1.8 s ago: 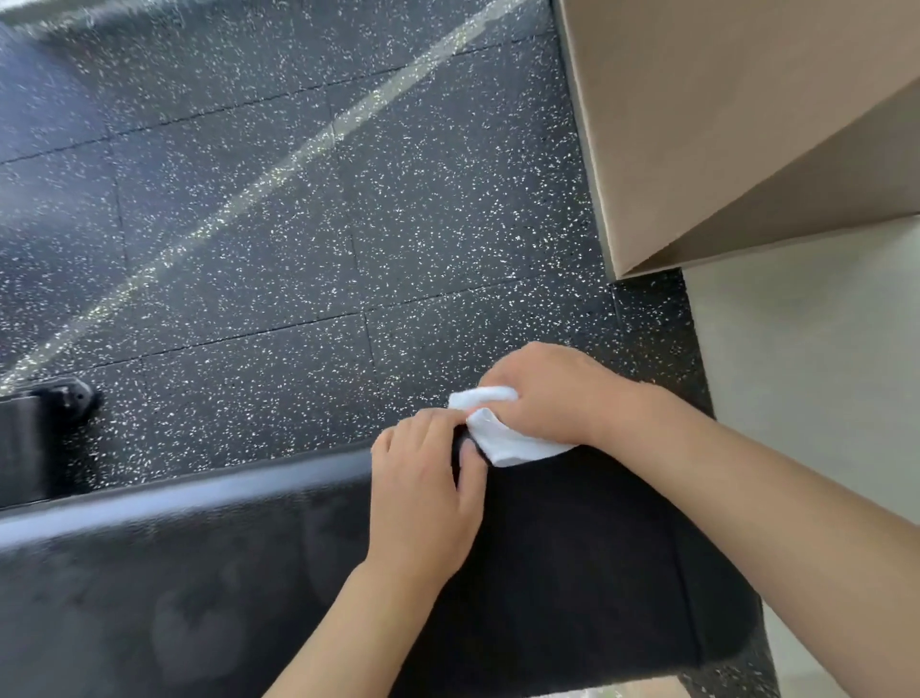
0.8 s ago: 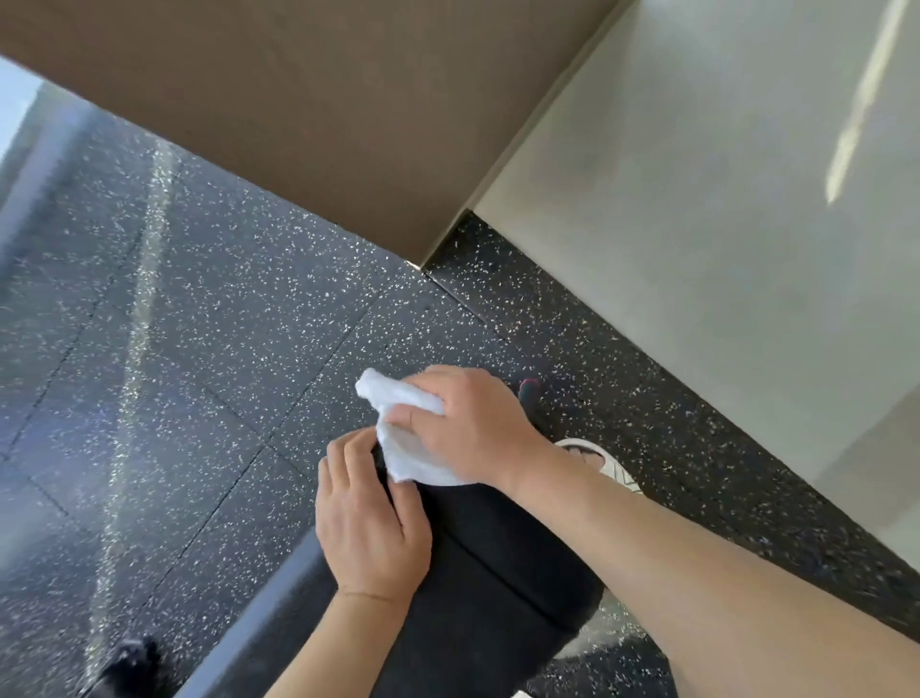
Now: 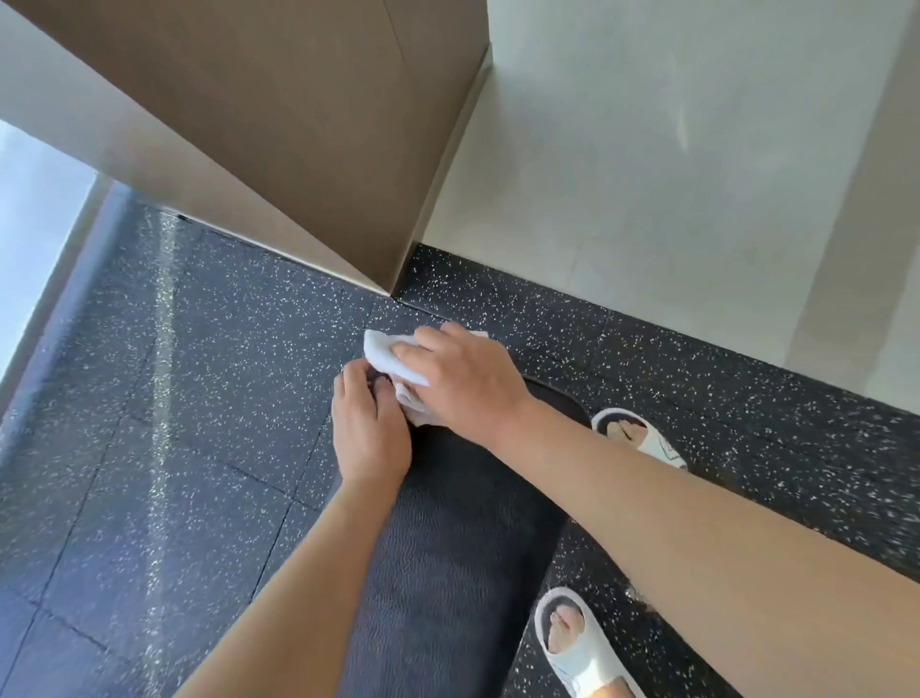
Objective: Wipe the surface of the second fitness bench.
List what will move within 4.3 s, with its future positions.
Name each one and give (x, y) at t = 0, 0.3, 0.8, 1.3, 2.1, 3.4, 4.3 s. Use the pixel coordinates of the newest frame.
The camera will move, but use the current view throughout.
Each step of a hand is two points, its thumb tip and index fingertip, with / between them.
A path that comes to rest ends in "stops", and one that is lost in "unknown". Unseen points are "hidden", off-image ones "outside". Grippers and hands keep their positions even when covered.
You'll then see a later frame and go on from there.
white towel: (402, 371) (540, 434) (519, 376) (546, 395) (563, 438) (549, 548) (541, 588)
left hand: (376, 384)/(382, 374) (429, 421)/(407, 372) (426, 425)/(401, 372) (426, 426)/(396, 378) (430, 427)/(406, 376) (427, 586)/(415, 526) (428, 589)/(420, 531)
right hand: (401, 376)/(401, 348) (555, 435)/(546, 404) (503, 349)/(511, 371) (541, 373)/(553, 395) (572, 424)/(585, 430) (567, 531)/(570, 550) (510, 595)/(577, 560)

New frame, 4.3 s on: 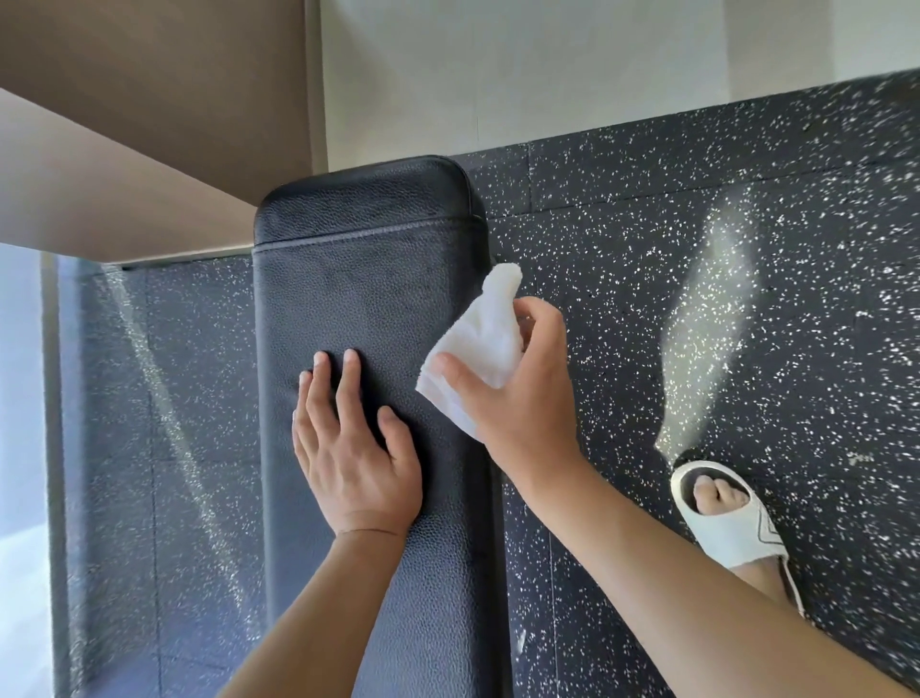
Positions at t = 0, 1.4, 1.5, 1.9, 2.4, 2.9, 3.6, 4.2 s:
white towel: (474, 348) (478, 477) (466, 407) (485, 679) (478, 545) outside outside outside
left hand: (377, 411)/(343, 358) (378, 412)/(346, 359) (379, 414)/(346, 361) (401, 635)/(390, 573) outside/(398, 641) stops
right hand: (437, 361)/(507, 310) (469, 444)/(496, 450) (464, 375)/(491, 378) (483, 662)/(505, 647) (469, 519)/(501, 523) outside outside outside

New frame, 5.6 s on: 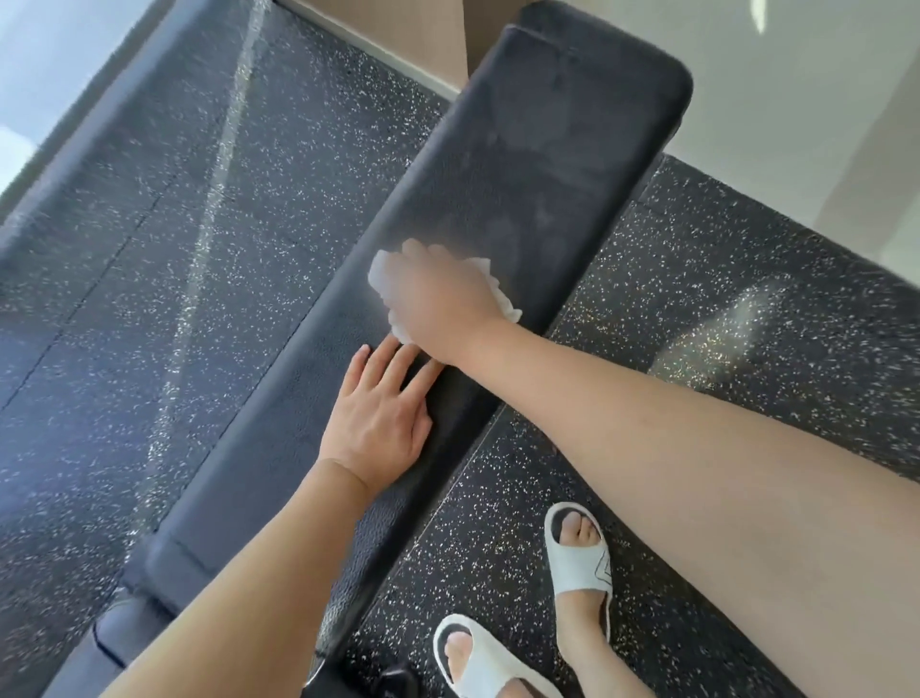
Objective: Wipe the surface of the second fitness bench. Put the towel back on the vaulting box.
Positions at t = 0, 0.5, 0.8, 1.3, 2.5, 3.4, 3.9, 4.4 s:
white towel: (431, 294) (471, 447) outside hidden hidden hidden hidden hidden
left hand: (416, 401)/(433, 352) (310, 585)/(320, 520) outside unknown
right hand: (390, 298)/(392, 260) (458, 442)/(478, 405) outside/(371, 595) unknown

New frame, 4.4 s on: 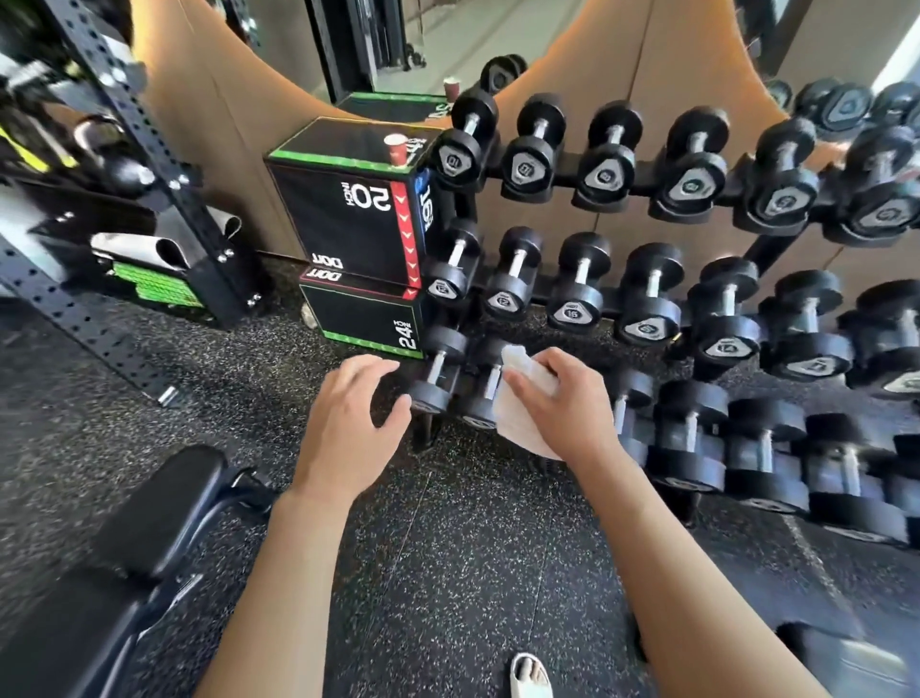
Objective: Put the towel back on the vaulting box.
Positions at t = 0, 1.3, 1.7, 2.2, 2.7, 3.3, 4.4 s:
white towel: (520, 400) (211, 275) (177, 248) (204, 188) (206, 155) (227, 128) (313, 113)
left hand: (401, 396)/(395, 367) (120, 292)/(99, 264) (75, 270)/(57, 249) (112, 197)/(97, 184) (130, 158)/(120, 146) (170, 122)/(167, 112) (276, 101)/(279, 93)
right hand: (510, 371)/(530, 380) (202, 255)/(225, 259) (169, 229)/(189, 233) (195, 174)/(211, 179) (200, 143)/(213, 149) (224, 117)/(238, 124) (313, 103)/(321, 111)

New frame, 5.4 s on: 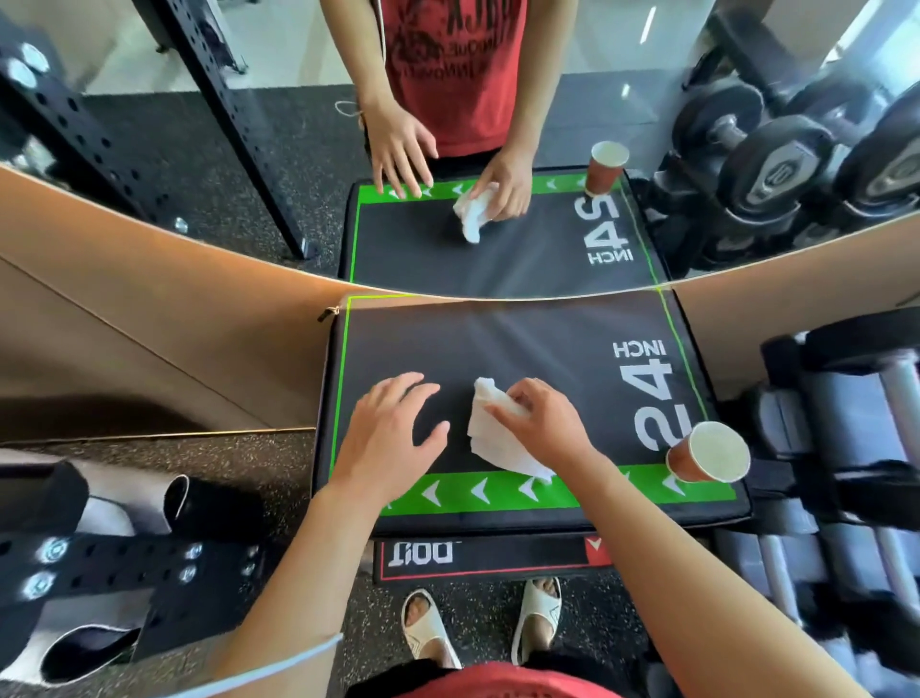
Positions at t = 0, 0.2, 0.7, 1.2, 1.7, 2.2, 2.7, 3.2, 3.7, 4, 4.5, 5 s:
white towel: (497, 429) (502, 433) (507, 433) (498, 438) (486, 436) (524, 433) (526, 419) (518, 435) (517, 445) (515, 447) (482, 425) (397, 365)
left hand: (440, 423)/(433, 387) (457, 429)/(451, 395) (484, 480)/(485, 438) (459, 459)/(470, 453) (410, 449)/(430, 439) (498, 445)/(506, 421) (512, 456)/(518, 434) (506, 453)/(506, 421) (504, 470)/(505, 429) (491, 480)/(499, 438) (462, 462)/(470, 426) (378, 399)/(386, 368)
right hand: (490, 405)/(512, 409) (516, 406)/(531, 409) (549, 450)/(536, 428) (515, 424)/(516, 414) (533, 424)/(537, 420) (577, 419)/(577, 417) (565, 390)/(560, 380) (545, 441)/(561, 440) (551, 442)/(544, 427) (548, 463)/(545, 424) (504, 450)/(500, 409) (416, 386)/(411, 353)

